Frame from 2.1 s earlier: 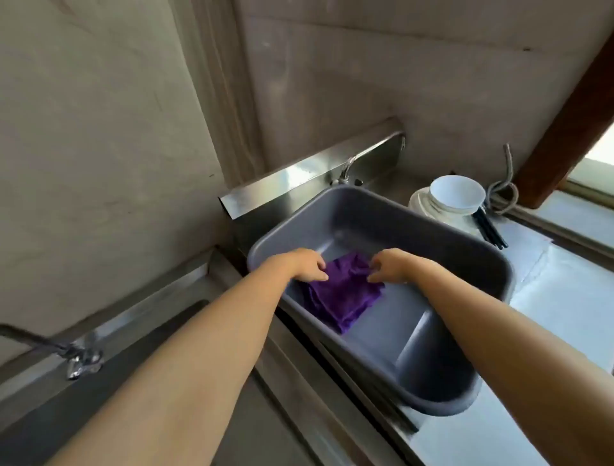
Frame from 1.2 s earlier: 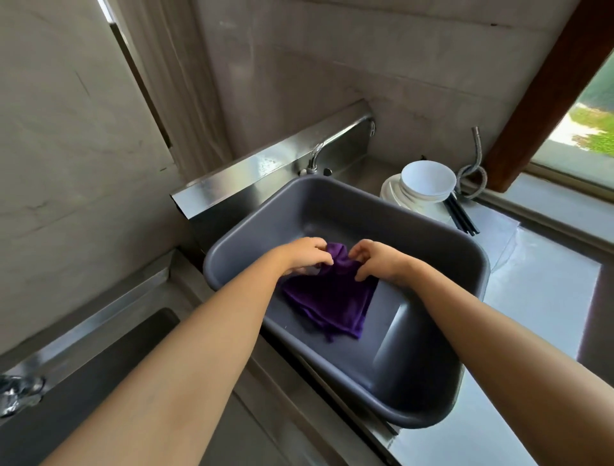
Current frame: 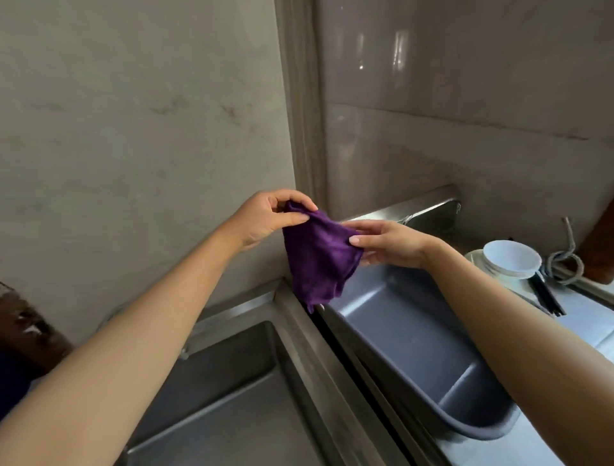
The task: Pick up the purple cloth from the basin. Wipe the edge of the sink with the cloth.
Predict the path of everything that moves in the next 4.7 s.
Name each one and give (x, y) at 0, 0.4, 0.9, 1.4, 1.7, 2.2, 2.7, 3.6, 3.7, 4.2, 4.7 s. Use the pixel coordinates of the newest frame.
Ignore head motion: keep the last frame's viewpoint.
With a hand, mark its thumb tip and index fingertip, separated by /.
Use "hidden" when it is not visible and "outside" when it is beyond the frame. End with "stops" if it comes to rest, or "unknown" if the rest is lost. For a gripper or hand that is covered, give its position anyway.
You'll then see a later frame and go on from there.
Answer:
purple cloth: (319, 255) (242, 271) (83, 342) outside outside (41, 439) (69, 402) (76, 395) (73, 398) (38, 454) outside
left hand: (304, 220)/(316, 212) (212, 253)/(218, 231) (11, 332)/(20, 330) outside outside (1, 431)/(6, 427) (31, 427)/(15, 410) (34, 441)/(26, 421) (40, 439)/(28, 422) outside outside
right hand: (348, 243)/(332, 230) (275, 237)/(276, 235) (109, 280)/(111, 282) (13, 424)/(18, 431) (40, 449)/(42, 457) (56, 399)/(68, 381) (53, 418)/(57, 397) (60, 410)/(65, 390) (57, 412)/(59, 395) outside/(39, 451) outside

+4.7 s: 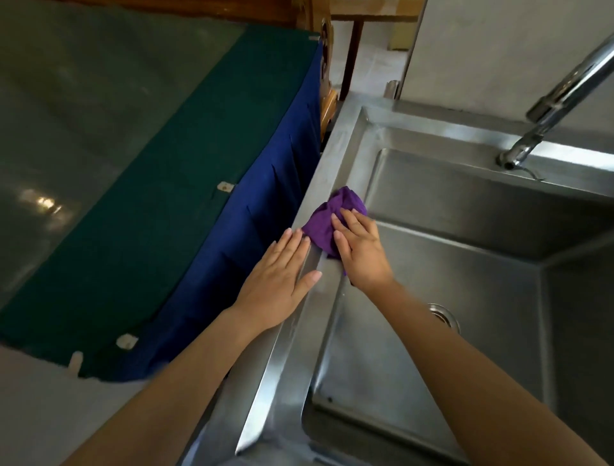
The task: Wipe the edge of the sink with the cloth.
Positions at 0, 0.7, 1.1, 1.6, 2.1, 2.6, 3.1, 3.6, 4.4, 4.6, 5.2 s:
purple cloth: (335, 220) (295, 342) (280, 402) outside outside outside outside (290, 432) outside outside outside
left hand: (318, 271)/(307, 231) outside/(250, 379) outside/(236, 444) outside/(232, 458) outside/(323, 460) outside/(336, 464) outside outside/(215, 432) outside/(218, 431) outside/(299, 453) outside
right hand: (336, 231)/(334, 216) (295, 367)/(296, 344) (280, 427)/(275, 396) outside outside outside outside (267, 440)/(251, 413) outside/(286, 450) outside outside

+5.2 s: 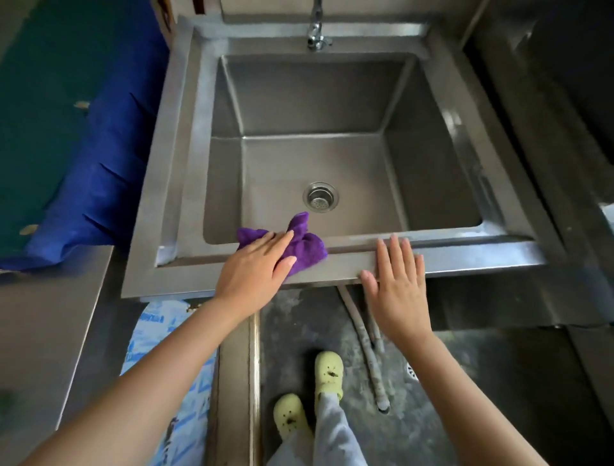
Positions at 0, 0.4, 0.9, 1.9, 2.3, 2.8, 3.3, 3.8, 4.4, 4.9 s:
purple cloth: (286, 246) (353, 243) (438, 235) (497, 203) (493, 176) (478, 142) (459, 102) (449, 79) (439, 65) (433, 63)
left hand: (293, 256)/(290, 229) (363, 256)/(358, 225) (449, 247)/(444, 219) (503, 216)/(502, 189) (498, 188)/(495, 163) (482, 153)/(479, 129) (461, 112)/(458, 90) (449, 86)/(447, 66) (441, 73)/(438, 56) (430, 83)/(426, 63)
right hand: (363, 269)/(381, 243) (401, 265)/(407, 242) (481, 254)/(488, 229) (527, 217)/(542, 191) (516, 194)/(527, 169) (493, 155)/(508, 141) (464, 120)/(490, 95) (454, 103)/(479, 82) (452, 75)/(466, 50) (445, 68)/(445, 60)

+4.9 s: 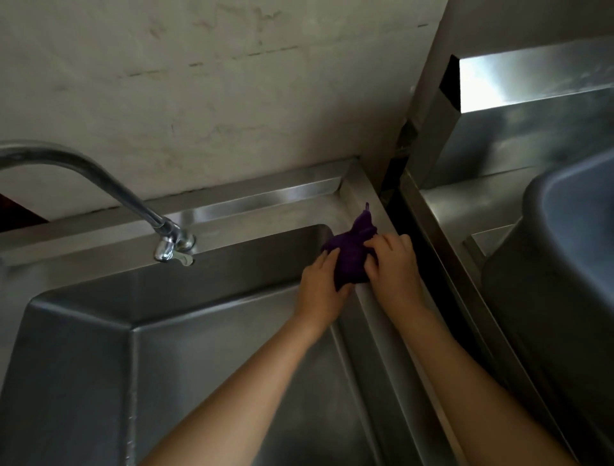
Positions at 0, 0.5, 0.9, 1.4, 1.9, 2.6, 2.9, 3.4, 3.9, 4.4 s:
purple cloth: (352, 250) (355, 240) (365, 246) (345, 227) (316, 213) (210, 231) (273, 217) (311, 171) (328, 219) (333, 206)
left hand: (353, 281)/(343, 247) (343, 244)/(352, 222) (353, 240)/(363, 229) (267, 250)/(243, 224) (228, 276)/(209, 244) (240, 280)/(200, 241) (255, 266)/(225, 232) (282, 231)/(266, 205) (280, 232)/(265, 207) (280, 231)/(266, 200)
right hand: (369, 259)/(368, 246) (354, 232)/(360, 213) (358, 250)/(362, 220) (336, 245)/(347, 213) (310, 230)/(315, 203) (214, 243)/(206, 226) (276, 231)/(272, 211) (311, 189)/(310, 166) (334, 234)/(329, 212) (331, 212)/(332, 189)

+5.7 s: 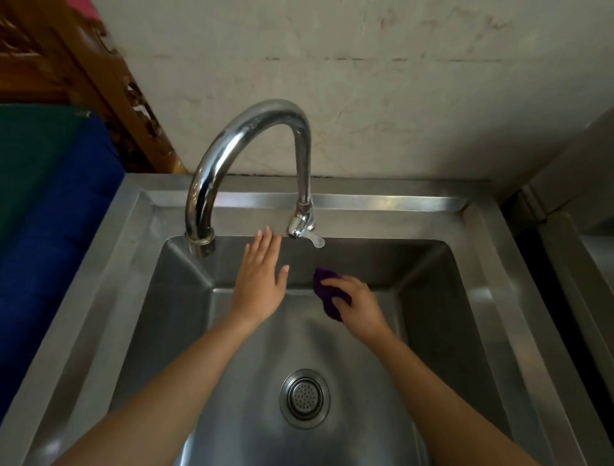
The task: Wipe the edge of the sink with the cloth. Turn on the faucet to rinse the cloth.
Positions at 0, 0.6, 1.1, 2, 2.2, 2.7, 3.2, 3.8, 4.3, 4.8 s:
purple cloth: (331, 293) (262, 282) (242, 287) (239, 292) (240, 292) (244, 292) (248, 292) (251, 296) stops
small chrome faucet handle: (315, 239) (315, 239) (304, 232) (302, 231) (303, 230) (304, 230) (302, 231) (306, 237) stops
left hand: (287, 262)/(274, 228) (263, 264)/(270, 263) (211, 260)/(249, 265) (209, 267)/(244, 273) (208, 267)/(244, 272) (213, 267)/(248, 270) (214, 267)/(252, 270) (227, 261)/(258, 271) (247, 288)/(242, 272) (241, 268)/(238, 252)
right hand: (338, 298)/(323, 283) (327, 226)/(323, 243) (287, 215)/(294, 239) (290, 217)/(296, 223) (291, 217)/(297, 221) (293, 219)/(299, 221) (293, 210)/(305, 229) (252, 275)/(258, 266) (249, 249)/(269, 265) (264, 266)/(257, 252)

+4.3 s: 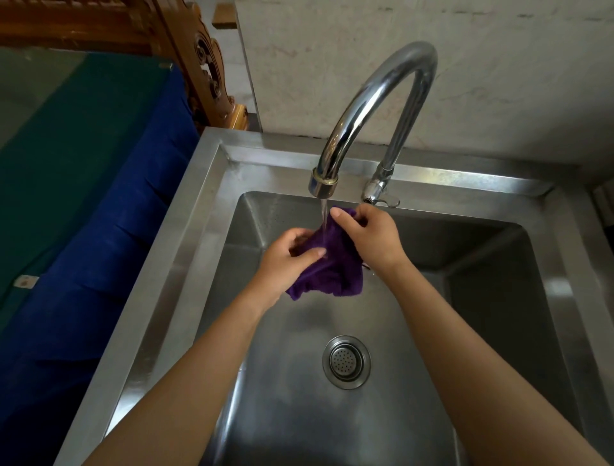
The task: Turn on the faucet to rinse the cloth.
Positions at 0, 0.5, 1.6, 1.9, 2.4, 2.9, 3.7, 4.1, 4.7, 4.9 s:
purple cloth: (330, 259) (329, 257) (326, 266) (318, 250) (325, 266) (301, 253) (317, 248) (321, 259) (323, 238) (322, 236)
left hand: (323, 246)/(318, 231) (325, 224)/(318, 211) (313, 217)/(334, 234) (297, 203)/(313, 211) (311, 224)/(327, 240) (312, 207)/(300, 209) (311, 203)/(324, 225) (316, 211)/(327, 236) (312, 209)/(320, 216) (313, 216)/(315, 216)
right hand: (332, 208)/(346, 226) (344, 226)/(338, 212) (336, 199)/(333, 230) (323, 213)/(321, 209) (327, 188)/(329, 213) (316, 245)/(301, 229) (315, 232)/(317, 223) (333, 206)/(330, 230) (336, 238)/(322, 210) (339, 214)/(335, 212)

